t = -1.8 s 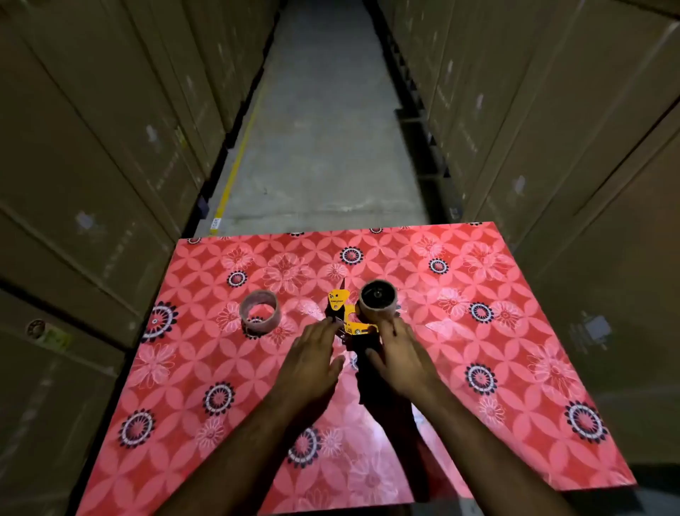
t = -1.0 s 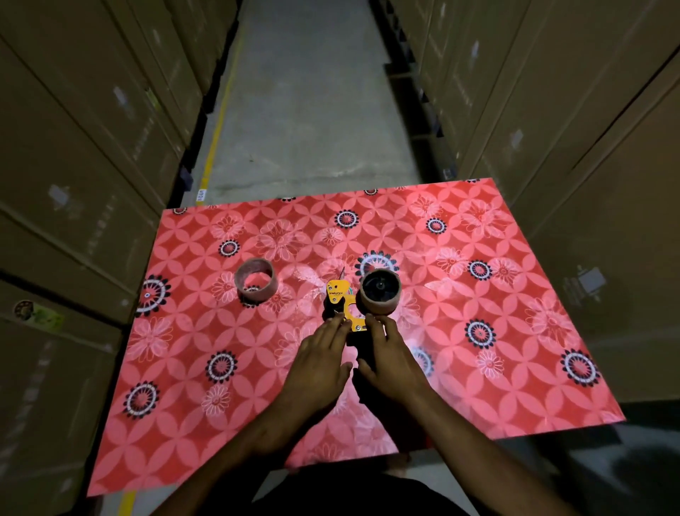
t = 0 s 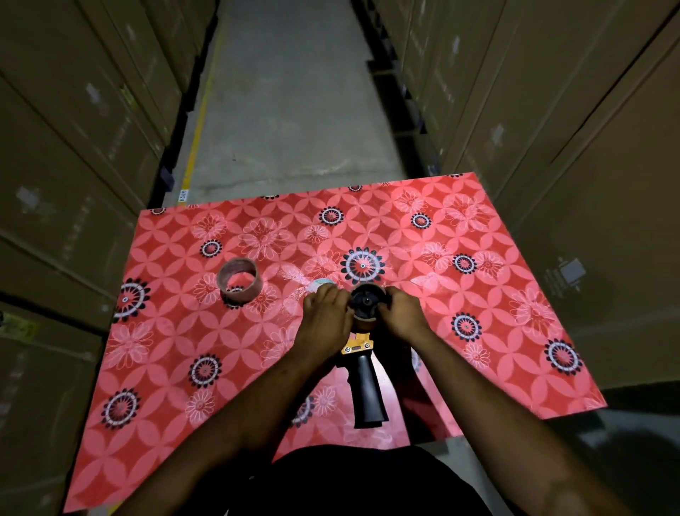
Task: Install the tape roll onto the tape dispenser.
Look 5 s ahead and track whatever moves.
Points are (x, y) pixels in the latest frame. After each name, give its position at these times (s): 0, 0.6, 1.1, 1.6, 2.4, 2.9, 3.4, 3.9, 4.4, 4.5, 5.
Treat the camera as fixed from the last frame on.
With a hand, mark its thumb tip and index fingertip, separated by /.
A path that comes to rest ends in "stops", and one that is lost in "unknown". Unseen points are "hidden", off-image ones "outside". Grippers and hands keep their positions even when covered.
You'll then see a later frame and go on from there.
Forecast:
left hand: (349, 308)/(348, 302) (353, 302)/(349, 303) (346, 293)/(348, 297) (356, 261)/(335, 295) (358, 262)/(317, 296) (351, 266)/(324, 307) (349, 261)/(330, 305) (346, 259)/(353, 315) (348, 257)/(344, 314) (344, 260)/(341, 318) (354, 266)/(346, 304)
right hand: (382, 306)/(383, 299) (386, 302)/(374, 290) (353, 332)/(374, 287) (351, 332)/(368, 286) (355, 324)/(373, 285) (355, 325)/(374, 282) (350, 328)/(373, 279) (348, 319)/(380, 280) (350, 320)/(377, 284) (356, 318)/(373, 282) (364, 317)/(376, 280)

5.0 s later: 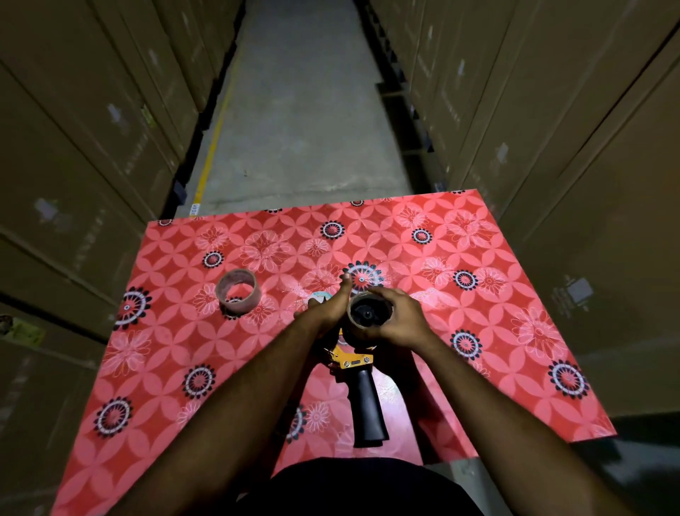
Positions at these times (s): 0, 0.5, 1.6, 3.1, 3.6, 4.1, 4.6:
left hand: (352, 279)/(345, 319) (350, 273)/(335, 315) (351, 280)/(339, 323) (341, 266)/(354, 312) (344, 269)/(356, 320) (340, 272)/(359, 319) (361, 269)/(369, 315)
right hand: (359, 331)/(373, 294) (355, 330)/(371, 288) (350, 330)/(377, 293) (358, 323)/(381, 288) (367, 326)/(382, 288) (370, 327)/(384, 286) (362, 322)/(376, 280)

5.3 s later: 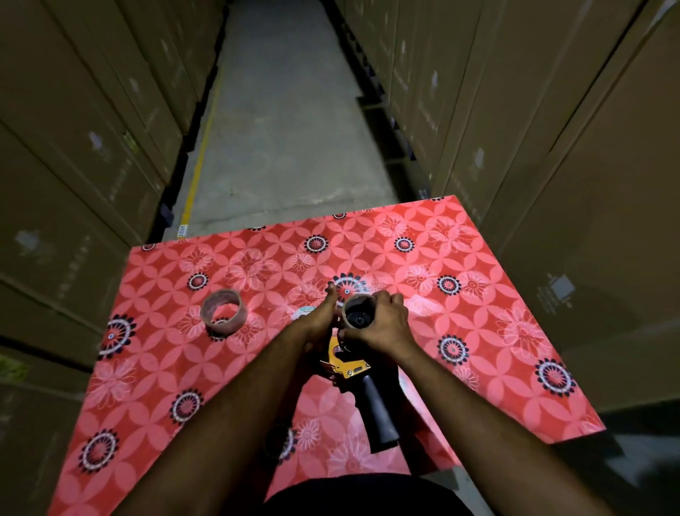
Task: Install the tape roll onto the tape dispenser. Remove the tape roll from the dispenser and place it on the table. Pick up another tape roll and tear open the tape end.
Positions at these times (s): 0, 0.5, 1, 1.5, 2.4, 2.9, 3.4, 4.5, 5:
yellow and black tape dispenser: (351, 366) (353, 363) (356, 362) (362, 361) (343, 349) (326, 344) (340, 357) stops
clear tape roll: (360, 314) (360, 310) (366, 312) (432, 285) (457, 284) stops
clear tape roll: (223, 312) (223, 312) (223, 312) (223, 312) (223, 312) (220, 315) (259, 331) (292, 352) (298, 350)
left hand: (335, 282)/(361, 318) (336, 281)/(360, 321) (337, 273)/(339, 312) (355, 328)/(345, 312) (284, 347)/(282, 333) (222, 329)/(233, 324) (253, 347)/(253, 335) (277, 351)/(277, 331) (283, 348)/(281, 326)
right hand: (339, 334)/(371, 300) (343, 332)/(369, 294) (351, 336)/(369, 293) (418, 303)/(440, 260) (321, 371)/(324, 334) (305, 350)/(307, 313) (263, 343)/(266, 314) (292, 340)/(282, 331) (296, 341)/(284, 327)

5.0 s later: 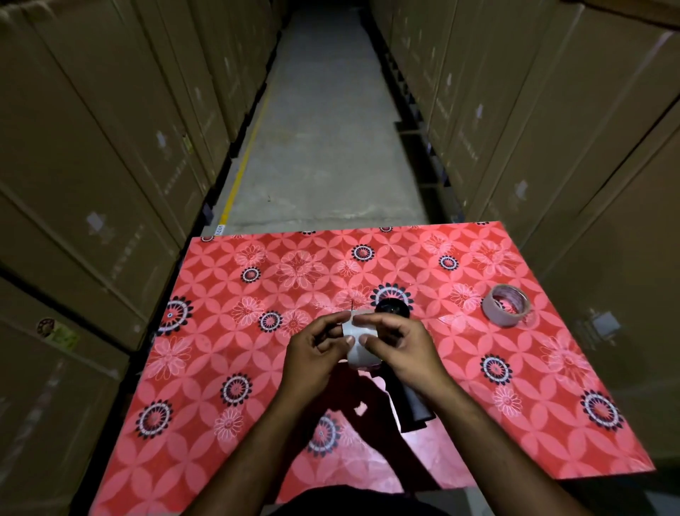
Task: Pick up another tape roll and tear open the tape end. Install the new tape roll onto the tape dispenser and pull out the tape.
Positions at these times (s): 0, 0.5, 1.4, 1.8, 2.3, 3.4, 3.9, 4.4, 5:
clear tape roll: (361, 344) (360, 346) (364, 340) (361, 350) (368, 351) (368, 358) (381, 352) (387, 336) (394, 303)
left hand: (347, 341)/(350, 318) (342, 330)/(351, 318) (356, 331)/(358, 325) (353, 331)/(352, 334) (359, 341)/(361, 335) (334, 317)/(335, 322) (319, 308)/(324, 315) (321, 304)/(328, 312) (383, 333)/(360, 288)
right hand: (362, 334)/(355, 319) (364, 337)/(357, 323) (359, 353)/(366, 317) (357, 363)/(374, 323) (359, 362)/(378, 326) (352, 342)/(356, 347) (366, 352)/(370, 338) (384, 362)/(399, 311) (385, 327)/(398, 283)

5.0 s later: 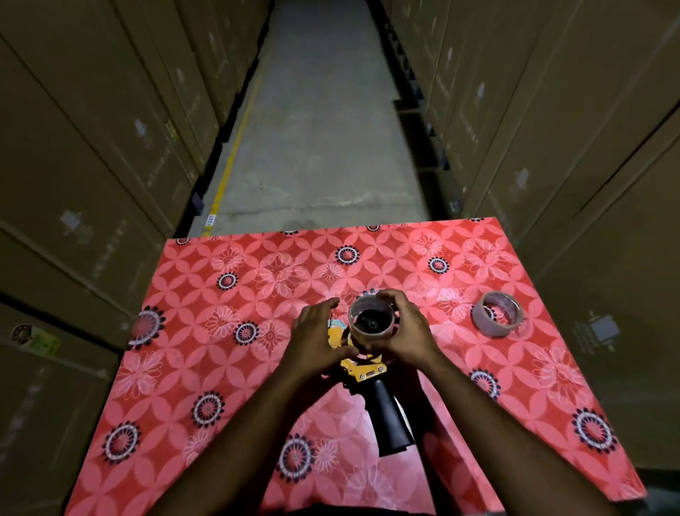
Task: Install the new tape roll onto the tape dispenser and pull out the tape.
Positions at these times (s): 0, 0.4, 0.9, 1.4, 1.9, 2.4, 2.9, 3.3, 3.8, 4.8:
clear tape roll: (373, 320) (376, 319) (373, 321) (374, 326) (372, 332) (374, 335) stops
left hand: (360, 353)/(338, 302) (375, 336)/(362, 302) (373, 335)/(363, 296) (374, 336)/(365, 303) (334, 375)/(338, 371) (351, 389)/(333, 397) (342, 376)/(344, 356) (340, 371)/(333, 379) (306, 388)/(298, 396) (296, 396)/(292, 391)
right hand: (361, 349)/(378, 297) (367, 347)/(381, 293) (368, 344)/(377, 293) (368, 343)/(375, 300) (370, 373)/(388, 341) (359, 397)/(375, 355) (360, 400)/(376, 358) (359, 397)/(380, 359) (380, 390)/(393, 358) (347, 381)/(360, 346)

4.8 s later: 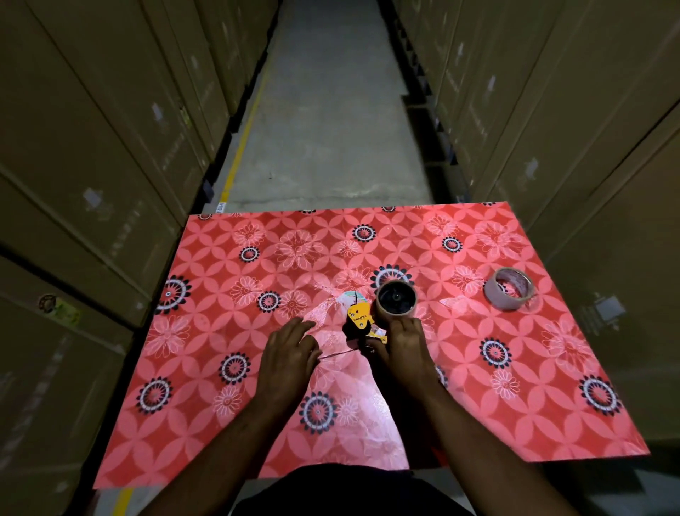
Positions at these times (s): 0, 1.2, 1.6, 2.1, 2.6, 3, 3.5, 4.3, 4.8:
yellow and black tape dispenser: (378, 336) (384, 338) (372, 331) (369, 315) (373, 326) (349, 335) (348, 331) (334, 333) (354, 332)
clear tape roll: (395, 302) (389, 306) (372, 286) (364, 261) (371, 277) (342, 295) (339, 294) (321, 300) (342, 298)
left hand: (319, 356)/(315, 351) (297, 371)/(290, 373) (318, 343)/(326, 358) (327, 351)/(352, 363) (302, 352)/(307, 348) (270, 336)/(273, 337) (213, 339)/(213, 335) (238, 354)/(227, 326) (284, 357)/(268, 323)
right hand: (368, 343)/(380, 312) (387, 343)/(396, 373) (390, 317)/(400, 366) (385, 303)/(397, 350) (386, 316)/(377, 328) (360, 325)/(366, 346) (357, 317)/(356, 335) (341, 320)/(355, 341) (369, 317)/(376, 336)

